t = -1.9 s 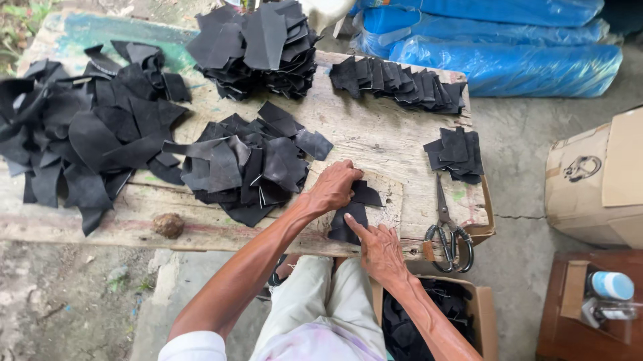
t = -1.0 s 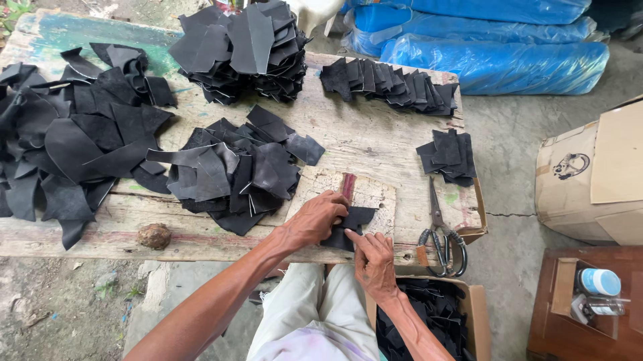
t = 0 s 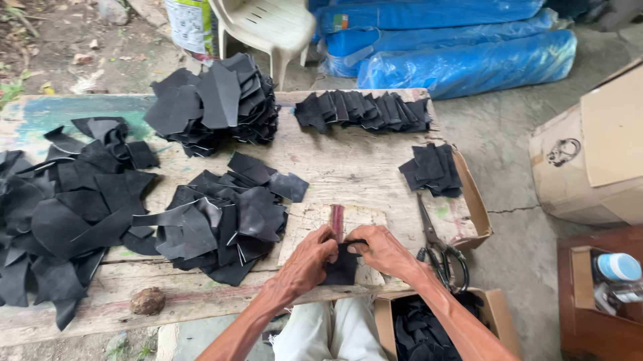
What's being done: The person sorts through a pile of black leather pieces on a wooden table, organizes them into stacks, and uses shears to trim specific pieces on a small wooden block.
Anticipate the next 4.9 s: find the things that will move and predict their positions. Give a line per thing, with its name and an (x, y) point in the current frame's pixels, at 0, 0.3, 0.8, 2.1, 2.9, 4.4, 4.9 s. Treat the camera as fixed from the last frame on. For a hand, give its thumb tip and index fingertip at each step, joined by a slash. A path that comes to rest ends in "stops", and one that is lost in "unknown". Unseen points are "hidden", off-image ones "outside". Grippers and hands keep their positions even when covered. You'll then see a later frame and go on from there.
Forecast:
black leather piece: (343, 265) (376, 204) (420, 149) (435, 172) stops
tall stack of black leather pieces: (216, 103) (216, 103) (216, 103) (216, 103) (224, 113) (170, 117) (167, 106)
left hand: (320, 266)/(327, 257) (324, 256)/(317, 234) (323, 255)/(321, 237) (296, 253)/(295, 242) (159, 123)/(147, 118) (138, 111)/(94, 114) (176, 204)/(168, 191)
right hand: (350, 248)/(345, 240) (398, 203)/(398, 195) (435, 152)/(437, 150) (318, 98)/(324, 91) (265, 87)/(292, 90) (309, 159)/(309, 150) (447, 220)/(451, 211)

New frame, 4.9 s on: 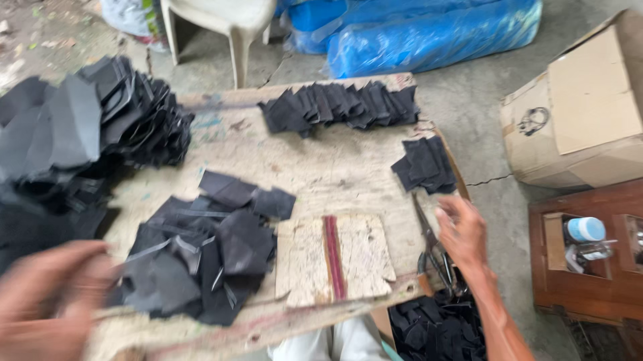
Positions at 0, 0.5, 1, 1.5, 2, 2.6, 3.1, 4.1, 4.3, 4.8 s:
small square black leather piece: (274, 204) (276, 194) (319, 231) (333, 268) (338, 272) (331, 273) (330, 271) (330, 272) (347, 271) (378, 261)
jagged black leather piece: (244, 242) (244, 242) (244, 242) (244, 242) (244, 242) (244, 242) (245, 235) (280, 228) (306, 240) (326, 252)
left hand: (114, 260)/(100, 244) (268, 201)/(271, 179) (308, 234)/(307, 224) (321, 265)/(320, 254) (327, 265)/(326, 252) (300, 279)/(294, 262) (239, 243)/(234, 201) (264, 226)/(270, 214) (296, 234)/(293, 205) (306, 253)/(313, 222)
right hand: (439, 209)/(441, 198) (429, 257)/(430, 234) (421, 263)/(427, 241) (364, 274)/(356, 258) (348, 293)/(346, 276) (341, 293)/(336, 277) (340, 294)/(337, 276) (339, 291)/(350, 264) (358, 278)/(365, 260) (386, 265)/(390, 246)

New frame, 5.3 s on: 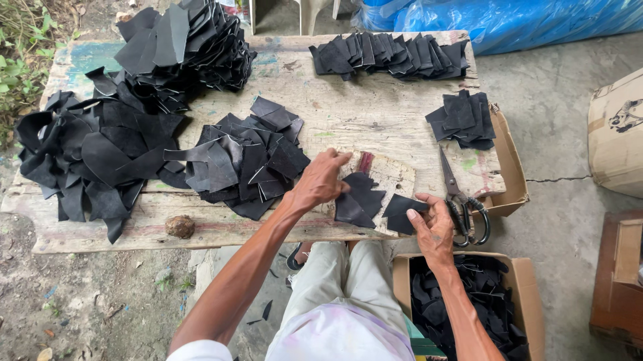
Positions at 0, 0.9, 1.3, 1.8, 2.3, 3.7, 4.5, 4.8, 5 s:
small square black leather piece: (404, 214) (405, 246) (411, 242) (328, 229) hidden (284, 216) stops
small pale board with red stripe: (365, 189) (364, 190) (366, 193) (362, 193) (362, 193) (359, 177) stops
left hand: (345, 190)/(348, 157) (349, 173)/(345, 144) (351, 186)/(331, 159) (319, 225)/(324, 210) (308, 210)/(306, 198) (339, 195)/(330, 183) (338, 191)/(329, 179) stops
right hand: (409, 212)/(417, 197) (412, 240)/(415, 224) (421, 239)/(426, 226) (395, 237)/(404, 216) (394, 227)/(401, 209) (405, 215)/(395, 203) (375, 213)/(382, 193) stops

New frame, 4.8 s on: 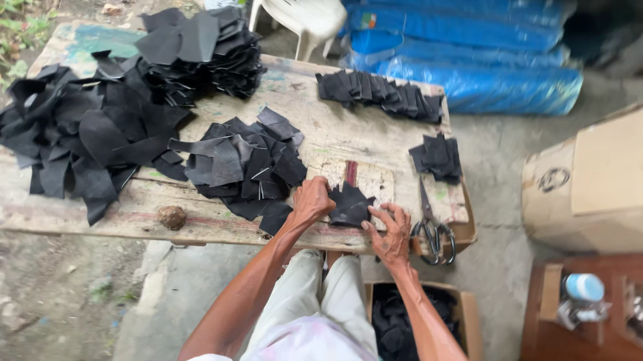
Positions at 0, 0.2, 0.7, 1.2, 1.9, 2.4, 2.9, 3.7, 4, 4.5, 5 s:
jagged black leather piece: (350, 205) (347, 206) (346, 207) (339, 205) (355, 199) (357, 198) (358, 196) (361, 191) (358, 191) (361, 195) (363, 196)
large metal shears: (428, 221) (428, 221) (428, 221) (428, 221) (428, 221) (431, 216) (449, 236) (389, 297) (374, 286) (373, 272) (374, 271)
left hand: (329, 200)/(326, 190) (329, 200)/(325, 192) (328, 197)/(326, 193) (328, 178)/(340, 177) (336, 154)/(337, 142) (353, 210)/(334, 180) (357, 212)/(337, 189) (362, 207)/(359, 190) (362, 211)/(355, 193) (364, 214)/(358, 198) (365, 214)/(359, 198)
right hand: (363, 225)/(371, 209) (361, 225)/(368, 210) (363, 226)/(369, 209) (379, 220)/(378, 202) (376, 219)/(383, 202) (437, 247)/(445, 229) (458, 267)/(459, 250) (370, 315)/(374, 314) (355, 298)/(361, 298) (353, 281)/(363, 280) (354, 279)/(365, 285)

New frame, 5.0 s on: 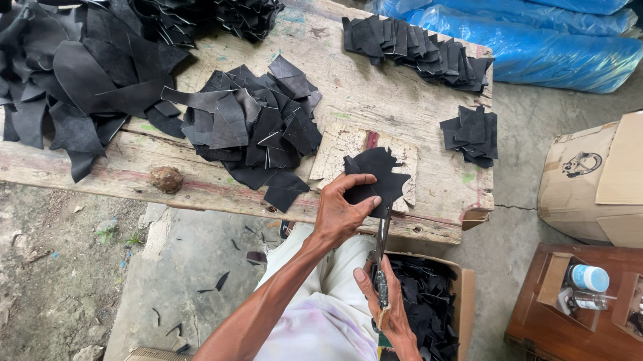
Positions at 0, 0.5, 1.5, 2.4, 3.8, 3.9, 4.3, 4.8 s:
jagged black leather piece: (378, 178) (379, 179) (369, 171) (382, 202) (369, 187) stops
large metal shears: (379, 261) (379, 261) (376, 261) (427, 220) (378, 264) stops
left hand: (378, 200)/(374, 181) (379, 202)/(376, 182) (369, 190)/(367, 172) (377, 209)/(365, 178) (386, 199)/(373, 175) stops
right hand: (357, 269)/(367, 273) (355, 270)/(366, 274) (361, 273)/(365, 282) (402, 219)/(408, 225) (361, 264)/(367, 272) (362, 264)/(366, 272) (364, 266)/(367, 274) (369, 273)/(368, 277)

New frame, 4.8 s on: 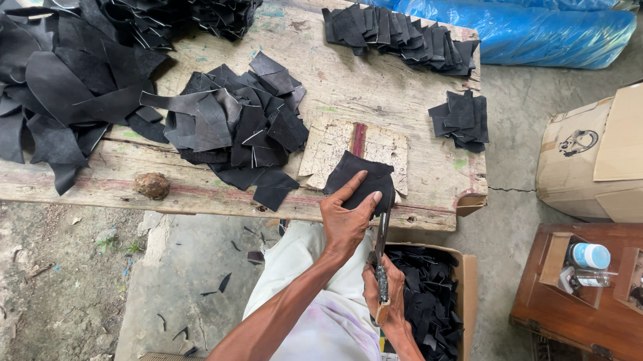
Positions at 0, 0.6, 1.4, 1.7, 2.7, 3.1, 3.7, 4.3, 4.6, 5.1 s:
jagged black leather piece: (362, 183) (363, 183) (368, 189) (366, 190) (368, 200) (364, 205) (335, 170) (353, 185) (352, 185) (327, 135)
large metal shears: (379, 258) (379, 258) (386, 248) (386, 248) (388, 247) (383, 249) (436, 199) (437, 190) stops
thin black leather strip: hidden hidden hidden hidden hidden hidden (385, 199) (385, 199) (387, 198) (285, 290)
left hand: (379, 194)/(365, 170) (380, 195)/(367, 172) (382, 200)/(370, 177) (382, 201)/(369, 178) (382, 212)/(372, 190) (377, 216)/(367, 196) (346, 187)/(322, 159) (345, 185)/(339, 153) (343, 183)/(337, 157) (315, 126)/(309, 116)
right hand: (368, 266)/(368, 270) (369, 269)/(371, 275) (374, 255)/(372, 250) (375, 257)/(373, 260) (375, 248)/(372, 255) (371, 254)/(369, 260) (430, 220)/(441, 209) (412, 205)/(418, 201) (386, 206)/(389, 203) (374, 165)/(384, 134)

